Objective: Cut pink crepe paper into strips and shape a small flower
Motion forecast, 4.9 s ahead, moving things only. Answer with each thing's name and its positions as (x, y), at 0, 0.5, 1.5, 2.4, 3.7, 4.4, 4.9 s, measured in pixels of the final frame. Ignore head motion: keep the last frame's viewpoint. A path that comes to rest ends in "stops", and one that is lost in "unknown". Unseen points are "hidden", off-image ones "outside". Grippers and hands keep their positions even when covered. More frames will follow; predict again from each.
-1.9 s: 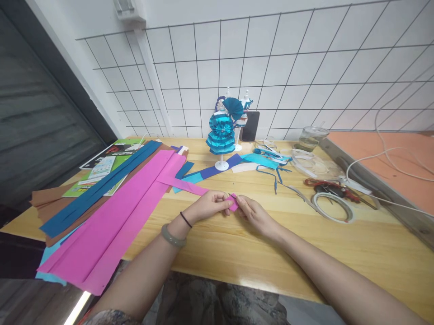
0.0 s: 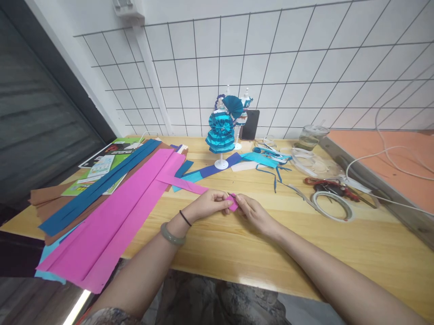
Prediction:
narrow pink crepe paper strip: (201, 190) (200, 190) (200, 190) (200, 190) (199, 190) (192, 192) (191, 192)

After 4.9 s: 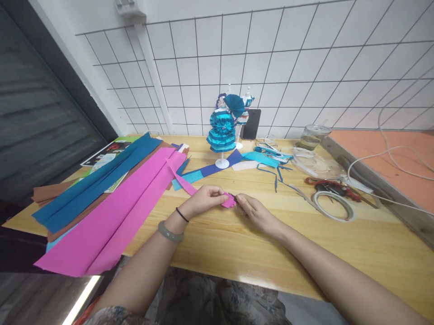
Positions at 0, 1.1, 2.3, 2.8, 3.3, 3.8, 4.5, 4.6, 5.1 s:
narrow pink crepe paper strip: (192, 190) (202, 175) (223, 178) (222, 177) (222, 176) (218, 178) stops

